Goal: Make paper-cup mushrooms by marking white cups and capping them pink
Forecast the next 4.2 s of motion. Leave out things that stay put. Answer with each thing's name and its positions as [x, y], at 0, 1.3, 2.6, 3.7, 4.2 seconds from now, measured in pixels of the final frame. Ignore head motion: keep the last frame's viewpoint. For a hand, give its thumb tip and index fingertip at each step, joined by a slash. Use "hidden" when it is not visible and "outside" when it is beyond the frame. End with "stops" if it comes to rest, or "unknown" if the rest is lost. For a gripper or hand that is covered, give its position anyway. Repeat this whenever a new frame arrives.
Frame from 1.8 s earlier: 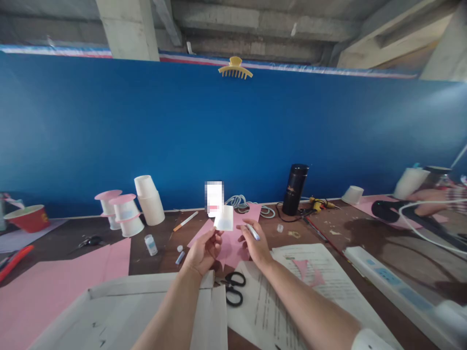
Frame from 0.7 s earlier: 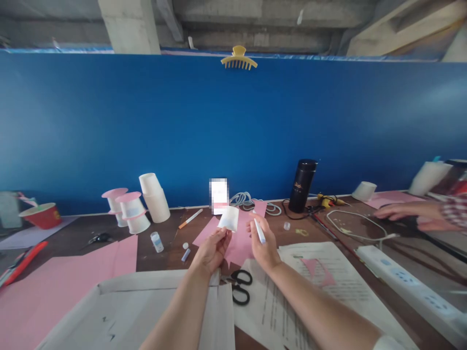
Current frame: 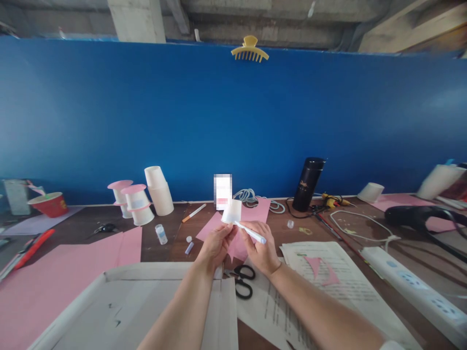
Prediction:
white paper cup: [232, 212] [232, 214] [223, 210] [219, 209] [216, 206]
white marker with purple end: [251, 233] [251, 232] [251, 231] [262, 215] [260, 222]
left hand: [233, 224]/[234, 223] [233, 225]/[234, 224] [222, 222]/[221, 221] [218, 222]/[218, 220] [220, 218]/[218, 218]
right hand: [244, 231]/[238, 224] [245, 232]/[238, 222] [245, 229]/[240, 219] [256, 211]/[253, 203] [254, 218]/[251, 212]

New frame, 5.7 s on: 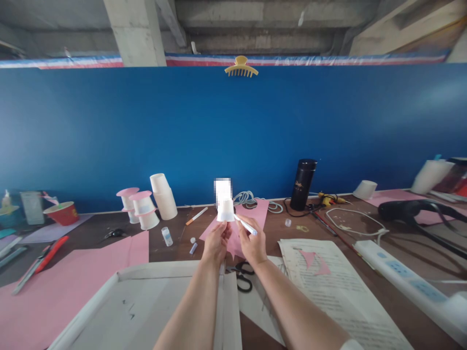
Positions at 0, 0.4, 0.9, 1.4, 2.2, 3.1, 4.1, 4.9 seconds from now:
white paper cup: [225, 211] [228, 211] [227, 212] [230, 212] [228, 213] [229, 212] [224, 211] [237, 212]
white marker with purple end: [247, 226] [247, 226] [245, 226] [242, 227] [244, 227] [241, 228] [258, 221] [259, 219]
left hand: [226, 222]/[226, 221] [227, 222]/[227, 221] [229, 222]/[229, 222] [235, 224]/[235, 224] [233, 223]/[233, 224] [234, 226]/[235, 226] [226, 222]/[225, 222] [236, 225]/[237, 223]
right hand: [241, 223]/[238, 214] [240, 223]/[237, 214] [239, 225]/[235, 216] [237, 225]/[232, 218] [238, 226]/[234, 220] [235, 226]/[231, 221] [250, 216]/[250, 214] [251, 213]/[255, 209]

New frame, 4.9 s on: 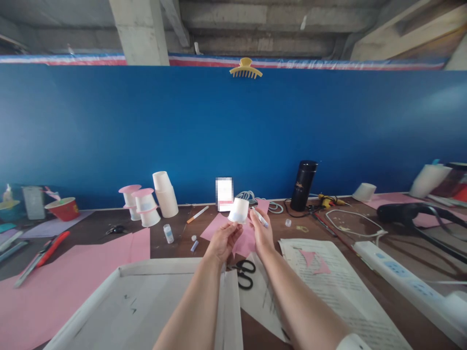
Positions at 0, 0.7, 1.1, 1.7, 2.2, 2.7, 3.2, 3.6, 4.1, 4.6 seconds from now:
white paper cup: [239, 211] [246, 219] [238, 221] [234, 222] stops
white marker with purple end: [260, 218] [264, 221] [255, 221] [253, 224] stops
left hand: [237, 223]/[238, 222] [247, 225]/[248, 222] [227, 217]/[237, 215] [228, 220]/[236, 217] stops
right hand: [252, 212]/[256, 208] [254, 210]/[250, 209] [246, 216]/[246, 212] [245, 220]/[241, 211] [243, 221]/[238, 212] [244, 221]/[240, 211] [244, 221]/[239, 212] [243, 221]/[239, 212] [243, 222]/[238, 216] [242, 222]/[238, 216]

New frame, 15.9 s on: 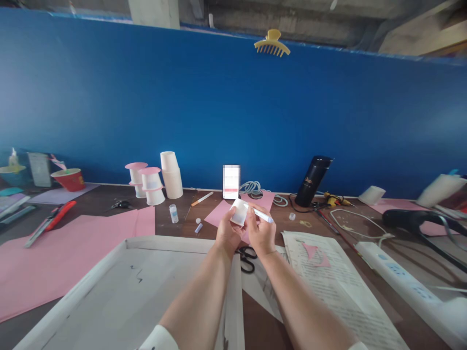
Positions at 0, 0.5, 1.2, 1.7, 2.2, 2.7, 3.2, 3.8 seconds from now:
white paper cup: [239, 212] [239, 212] [238, 213] [238, 212] [240, 213] [248, 216] [246, 214] [241, 212]
left hand: [236, 208]/[237, 207] [236, 209]/[238, 207] [235, 208]/[237, 208] [235, 208]/[237, 207] [237, 208]/[238, 208] [244, 210]/[248, 210] [250, 213]/[248, 212] [247, 212]/[244, 209]
right hand: [251, 210]/[248, 204] [251, 210]/[248, 205] [249, 210]/[247, 206] [248, 211]/[246, 207] [264, 205]/[264, 200] [257, 205]/[256, 203] [261, 205]/[263, 203] [254, 208]/[253, 204]

